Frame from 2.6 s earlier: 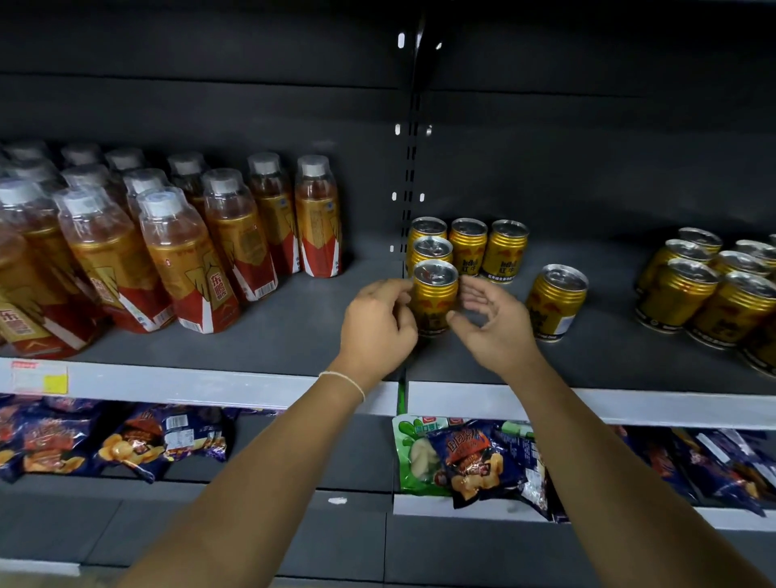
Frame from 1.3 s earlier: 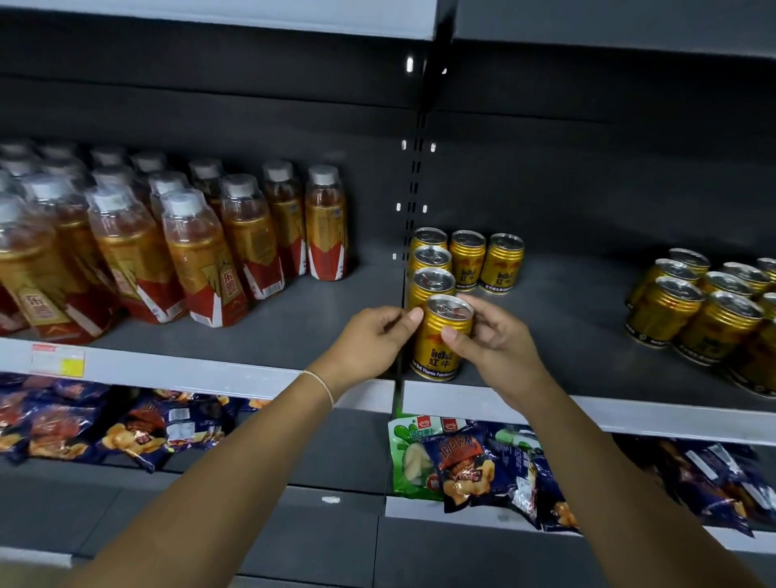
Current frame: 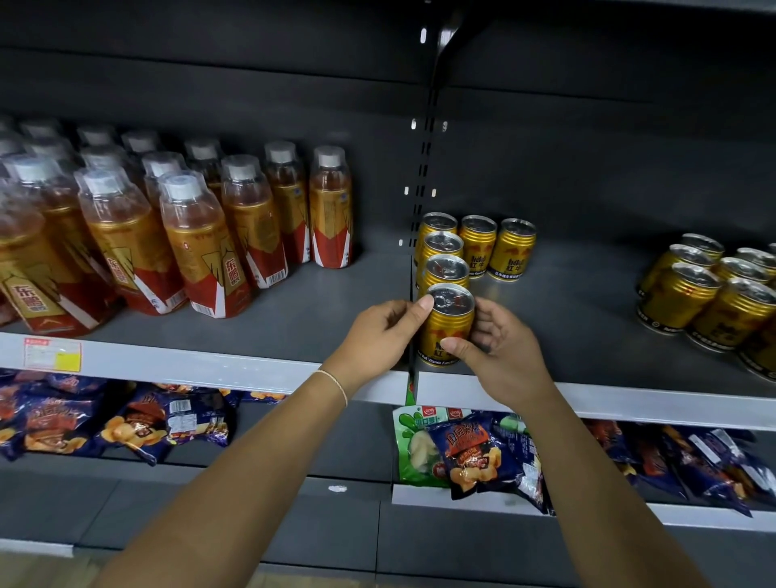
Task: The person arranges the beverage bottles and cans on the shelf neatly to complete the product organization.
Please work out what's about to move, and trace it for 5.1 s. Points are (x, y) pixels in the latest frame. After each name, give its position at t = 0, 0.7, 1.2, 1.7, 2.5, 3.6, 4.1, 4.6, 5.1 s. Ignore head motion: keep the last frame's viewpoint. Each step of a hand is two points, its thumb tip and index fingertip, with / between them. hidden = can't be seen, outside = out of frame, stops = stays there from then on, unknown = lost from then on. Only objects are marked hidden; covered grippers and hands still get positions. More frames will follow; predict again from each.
gold Red Bull can: (677, 298) (677, 298) (691, 299) (685, 300) (575, 250) (488, 265) (488, 264) (490, 256) (490, 256)
gold Red Bull can: (731, 314) (731, 314) (731, 314) (731, 314) hidden hidden hidden hidden (751, 317)
left hand: (428, 298)/(433, 319) (486, 260)/(490, 263) (619, 296)/(623, 271) (641, 311)/(625, 276) (573, 279)/(558, 247) (467, 253)/(468, 238) (467, 257)/(469, 238) (559, 254)/(557, 245) (681, 309)/(676, 298)
right hand: (441, 344)/(458, 300) (502, 299)/(502, 286) (692, 273)/(693, 261) (667, 279)/(674, 263) (584, 244)/(568, 229) (470, 282)/(487, 251) (471, 280)/(485, 251) (604, 243)/(613, 230) (738, 286)/(747, 286)

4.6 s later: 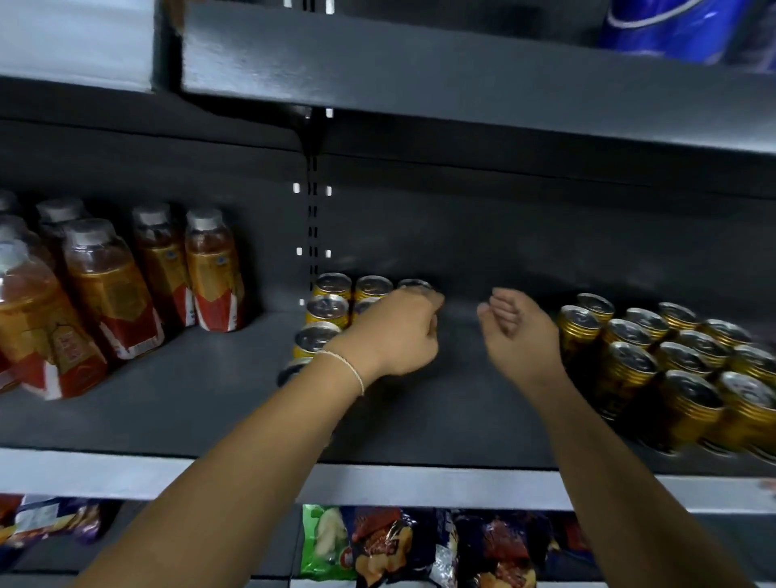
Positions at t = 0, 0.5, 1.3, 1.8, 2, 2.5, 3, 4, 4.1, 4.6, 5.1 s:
gold Red Bull can: hidden (620, 386) (559, 368) (444, 344) (408, 366) (367, 371) (368, 365) (369, 356) stops
gold Red Bull can: (676, 401) (676, 401) (676, 401) (676, 401) (676, 401) (676, 401) (676, 401) (676, 401) (676, 401) (655, 405) (647, 412)
left hand: (427, 324)/(432, 312) (556, 378)/(555, 364) (571, 413)/(552, 340) (459, 386)/(439, 343) (347, 334)/(369, 311) (334, 352)/(342, 323) (336, 354)/(350, 323) (423, 364)/(430, 342) (480, 375)/(487, 340) (621, 434)/(619, 401) (615, 438)/(601, 399)
right hand: (480, 309)/(492, 294) (611, 352)/(621, 351) (546, 316)/(567, 298) (444, 349)/(441, 334) (405, 372)/(412, 349) (356, 396)/(371, 349) (358, 388)/(379, 349) (496, 370)/(498, 356) (545, 376)/(550, 354) (665, 393)/(685, 365) (639, 387)/(661, 354)

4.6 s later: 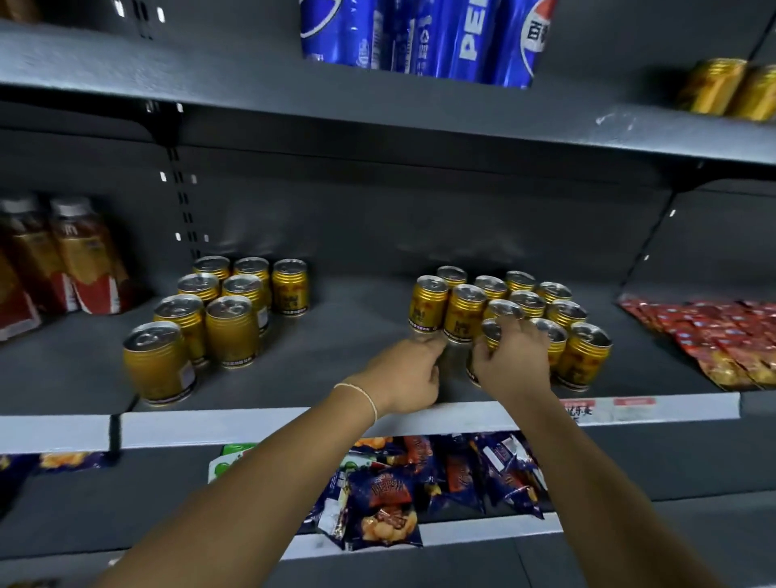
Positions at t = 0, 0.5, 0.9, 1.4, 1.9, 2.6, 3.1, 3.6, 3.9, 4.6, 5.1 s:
gold Red Bull can: (487, 352) (473, 356) (382, 331) (268, 336) (213, 357) (203, 363) (193, 361) (205, 349) stops
gold Red Bull can: (428, 303) (428, 303) (428, 303) (428, 303) (428, 303) (428, 303) (428, 303) (428, 303) (428, 303) (419, 304) (354, 286)
left hand: (431, 368)/(441, 344) (427, 371)/(427, 344) (396, 379)/(388, 318) (268, 367)/(281, 307) (176, 305)/(198, 292) (205, 320)/(212, 292) (203, 318)/(220, 302) (250, 297)/(253, 301) (325, 298)/(339, 283) (364, 321)/(360, 303) (355, 322)/(347, 269)
right hand: (480, 336)/(501, 314) (455, 331)/(478, 306) (366, 287)/(402, 276) (260, 322)/(265, 313) (206, 357)/(235, 327) (186, 386)/(226, 336) (174, 381)/(227, 338) (264, 360)/(278, 328) (396, 294)/(409, 277) (401, 295)/(413, 275) (340, 254)/(361, 243)

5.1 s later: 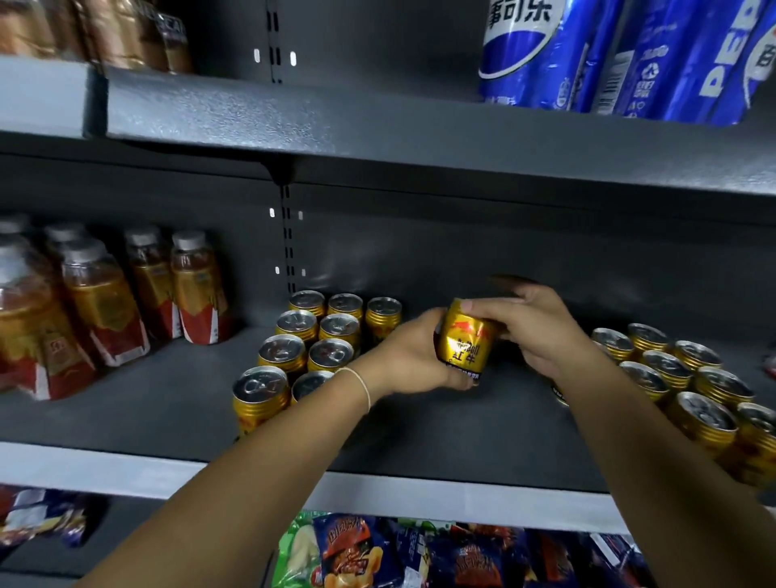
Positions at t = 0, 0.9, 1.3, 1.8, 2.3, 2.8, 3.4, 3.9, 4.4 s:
gold Red Bull can: (468, 341) (406, 327) (391, 355) (381, 350) (383, 349) (383, 337) stops
gold Red Bull can: (546, 333) (546, 333) (546, 333) (546, 333) (546, 333) (549, 340) (552, 346) (523, 341) (470, 325)
left hand: (475, 386)/(459, 320) (355, 326)/(366, 317) (350, 342)/(354, 332) (353, 344)/(367, 316) (353, 345)/(370, 318) (444, 349)/(449, 333) (477, 354)/(476, 348) (464, 360)/(460, 347) (479, 357)/(449, 316)
right hand: (460, 306)/(476, 291) (405, 324)/(406, 319) (381, 365)/(389, 341) (374, 369)/(387, 337) (371, 369)/(388, 340) (516, 329)/(529, 319) (538, 327)/(559, 327) (510, 324)/(519, 322) (462, 289)/(485, 292)

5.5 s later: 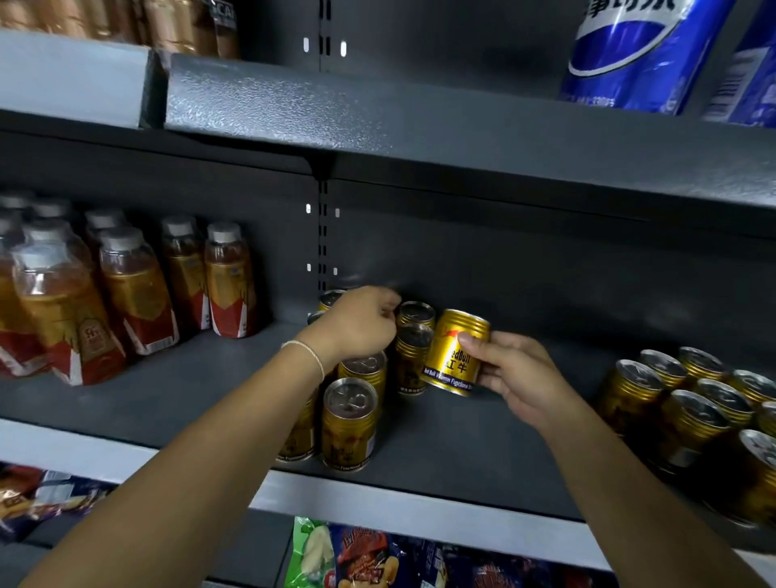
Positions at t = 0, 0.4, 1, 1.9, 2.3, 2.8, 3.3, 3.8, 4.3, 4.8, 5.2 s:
gold Red Bull can: (455, 352) (418, 389) (413, 388) (414, 382) stops
gold Red Bull can: (627, 395) (627, 395) (627, 395) (627, 395) (631, 406) (592, 402) (516, 391) (452, 403) (406, 442) (405, 436) (406, 433)
left hand: (383, 321)/(399, 300) (387, 353)/(380, 355) (402, 356)/(389, 328) (493, 357)/(484, 337) (556, 397)/(541, 376) (555, 420)/(540, 380) (536, 434)/(505, 362) (463, 454)/(452, 387) (382, 381)/(375, 354) (393, 393)/(380, 351) (394, 394)/(381, 352)
right hand: (462, 342)/(453, 339) (411, 401)/(425, 364) (400, 409)/(421, 366) (561, 365)/(573, 343) (606, 390)/(607, 368) (579, 384)/(575, 345) (504, 332)/(518, 307) (459, 408)/(455, 385) (404, 458)/(419, 404) stops

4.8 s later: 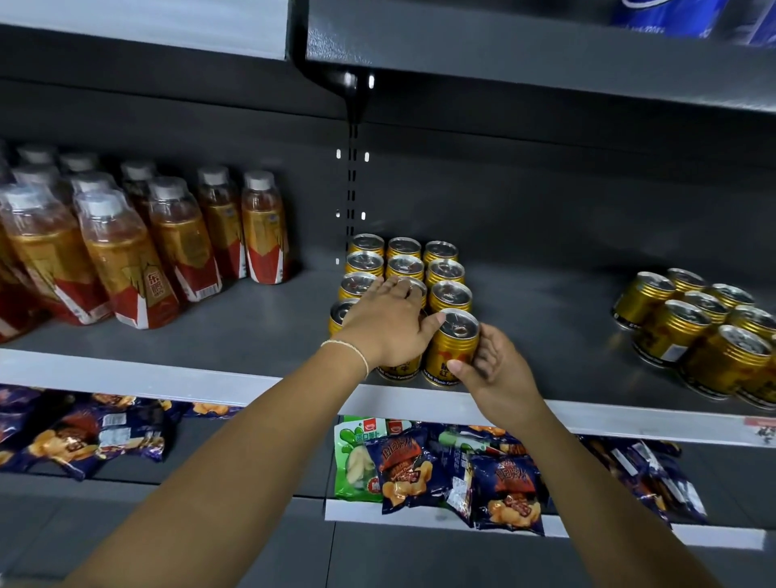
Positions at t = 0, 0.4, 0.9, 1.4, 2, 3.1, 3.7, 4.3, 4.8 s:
gold Red Bull can: (724, 360) (724, 360) (724, 360) (724, 360) (699, 363) (522, 292) (478, 286) (470, 274) (469, 273)
left hand: (442, 311)/(419, 281) (442, 312)/(421, 282) (487, 292)/(466, 273) (645, 326)/(632, 299) (695, 367)/(679, 356) (518, 285)/(506, 258) (468, 268)/(451, 246) (466, 269)/(459, 249) (465, 268)/(454, 245)
right hand: (448, 366)/(461, 327) (448, 366)/(460, 325) (451, 363)/(465, 328) (697, 337)/(705, 308) (716, 343)/(719, 326) (531, 288)/(528, 283) (472, 301)/(490, 278) (470, 286)/(482, 267) (470, 286)/(483, 273)

